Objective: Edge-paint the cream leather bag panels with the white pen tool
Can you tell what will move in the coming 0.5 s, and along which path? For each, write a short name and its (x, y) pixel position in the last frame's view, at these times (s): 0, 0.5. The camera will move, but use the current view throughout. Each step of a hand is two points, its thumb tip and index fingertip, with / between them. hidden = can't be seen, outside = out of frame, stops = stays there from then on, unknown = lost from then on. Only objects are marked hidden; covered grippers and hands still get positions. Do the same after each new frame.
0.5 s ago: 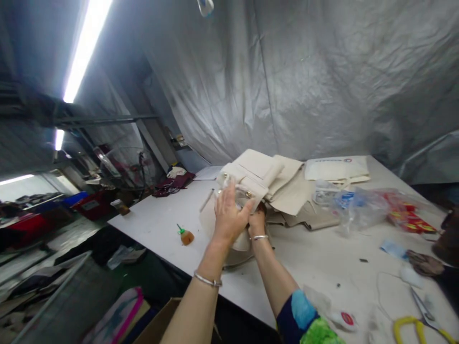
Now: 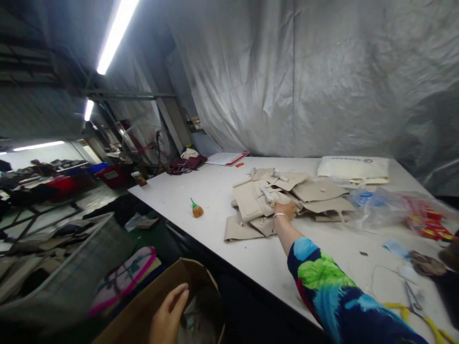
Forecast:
bunch of cream leather bag panels: (258, 203) (244, 214)
left hand: (185, 292)/(186, 286) outside

